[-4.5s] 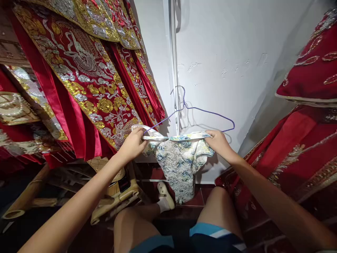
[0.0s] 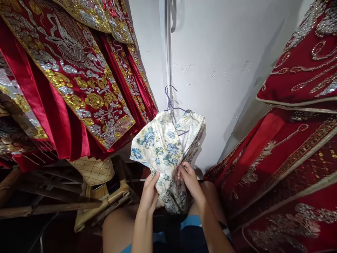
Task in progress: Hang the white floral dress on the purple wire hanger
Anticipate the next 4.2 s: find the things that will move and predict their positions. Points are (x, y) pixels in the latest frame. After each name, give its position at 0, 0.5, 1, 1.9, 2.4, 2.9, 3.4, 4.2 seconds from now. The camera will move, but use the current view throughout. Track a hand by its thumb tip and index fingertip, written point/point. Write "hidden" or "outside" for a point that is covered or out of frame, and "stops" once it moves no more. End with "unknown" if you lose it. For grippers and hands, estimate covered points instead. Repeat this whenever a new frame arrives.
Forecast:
white floral dress: (168, 156) (163, 160) (169, 151) (169, 152) (169, 155) (171, 154) (170, 151) (174, 161)
left hand: (162, 172)/(164, 168) (146, 172)/(141, 168) (171, 159)/(169, 156) (176, 163)/(174, 171) (179, 171)/(179, 179) (179, 172)/(180, 181) (179, 155)/(181, 161) (176, 125)/(177, 130)
right hand: (178, 166)/(180, 170) (178, 174)/(180, 181) (178, 174)/(178, 179) (178, 176)/(179, 176) (177, 174)/(178, 174) (177, 176)/(176, 177) (176, 178)/(175, 181) (182, 134)/(179, 126)

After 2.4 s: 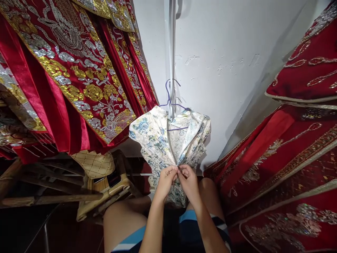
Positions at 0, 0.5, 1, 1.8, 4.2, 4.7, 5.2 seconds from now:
white floral dress: (170, 151) (171, 150) (171, 147) (175, 157) (160, 204) (165, 176) (169, 165)
left hand: (179, 167)/(179, 175) (180, 168)/(180, 176) (180, 151)/(182, 157) (178, 120)/(179, 126) (169, 191)/(172, 188) (132, 157)/(129, 165) (128, 146)/(132, 143)
right hand: (177, 170)/(178, 170) (177, 172)/(176, 173) (176, 174)/(175, 176) (183, 130)/(181, 122) (168, 177)/(166, 178) (188, 151)/(184, 144) unknown

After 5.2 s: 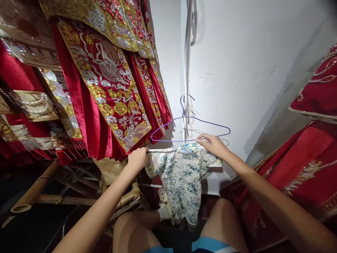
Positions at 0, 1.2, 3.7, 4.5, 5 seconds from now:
white floral dress: (183, 177) (194, 169) (166, 183) (185, 170) (184, 170)
left hand: (144, 155)/(148, 151) (158, 124)/(154, 131) unknown

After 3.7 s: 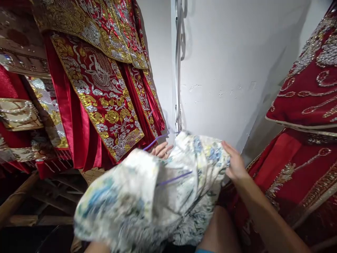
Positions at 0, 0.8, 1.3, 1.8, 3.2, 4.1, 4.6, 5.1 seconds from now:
white floral dress: (158, 193) (178, 178) (177, 179) (173, 180) (176, 174) (184, 173) (177, 161) (191, 191)
right hand: (221, 143)/(216, 145) (211, 185)/(212, 189) (180, 196)/(183, 205) (180, 204)/(182, 211) (191, 142)/(196, 148) (191, 136)/(192, 140) (188, 169)/(190, 174) (211, 187)/(218, 198)

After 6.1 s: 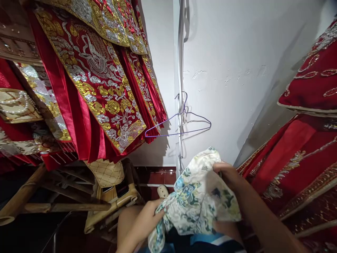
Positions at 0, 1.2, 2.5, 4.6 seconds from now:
white floral dress: (196, 198) (181, 166) (191, 166) (170, 162)
left hand: (169, 209)/(171, 213) (157, 128)/(161, 123) (167, 122)/(166, 126) (173, 190)/(174, 177)
right hand: (212, 168)/(212, 167) (206, 144)/(205, 147) (236, 128)/(222, 130) (189, 181)/(188, 189)

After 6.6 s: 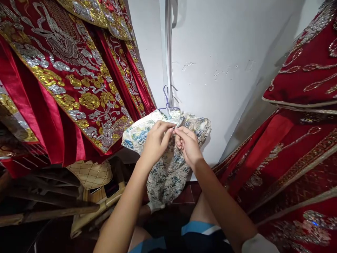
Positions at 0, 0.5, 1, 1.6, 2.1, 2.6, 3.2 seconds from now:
white floral dress: (167, 151) (167, 152) (174, 150) (176, 181) (180, 200) (182, 211) (199, 162)
left hand: (171, 130)/(175, 126) (162, 121)/(164, 123) (138, 148)/(140, 148) (156, 170)/(156, 170) (191, 190)/(192, 194) (178, 181)/(184, 167) (172, 172)/(166, 178)
right hand: (175, 128)/(174, 133) (169, 134)/(171, 140) (172, 162)/(173, 168) (182, 192)/(186, 199) unknown

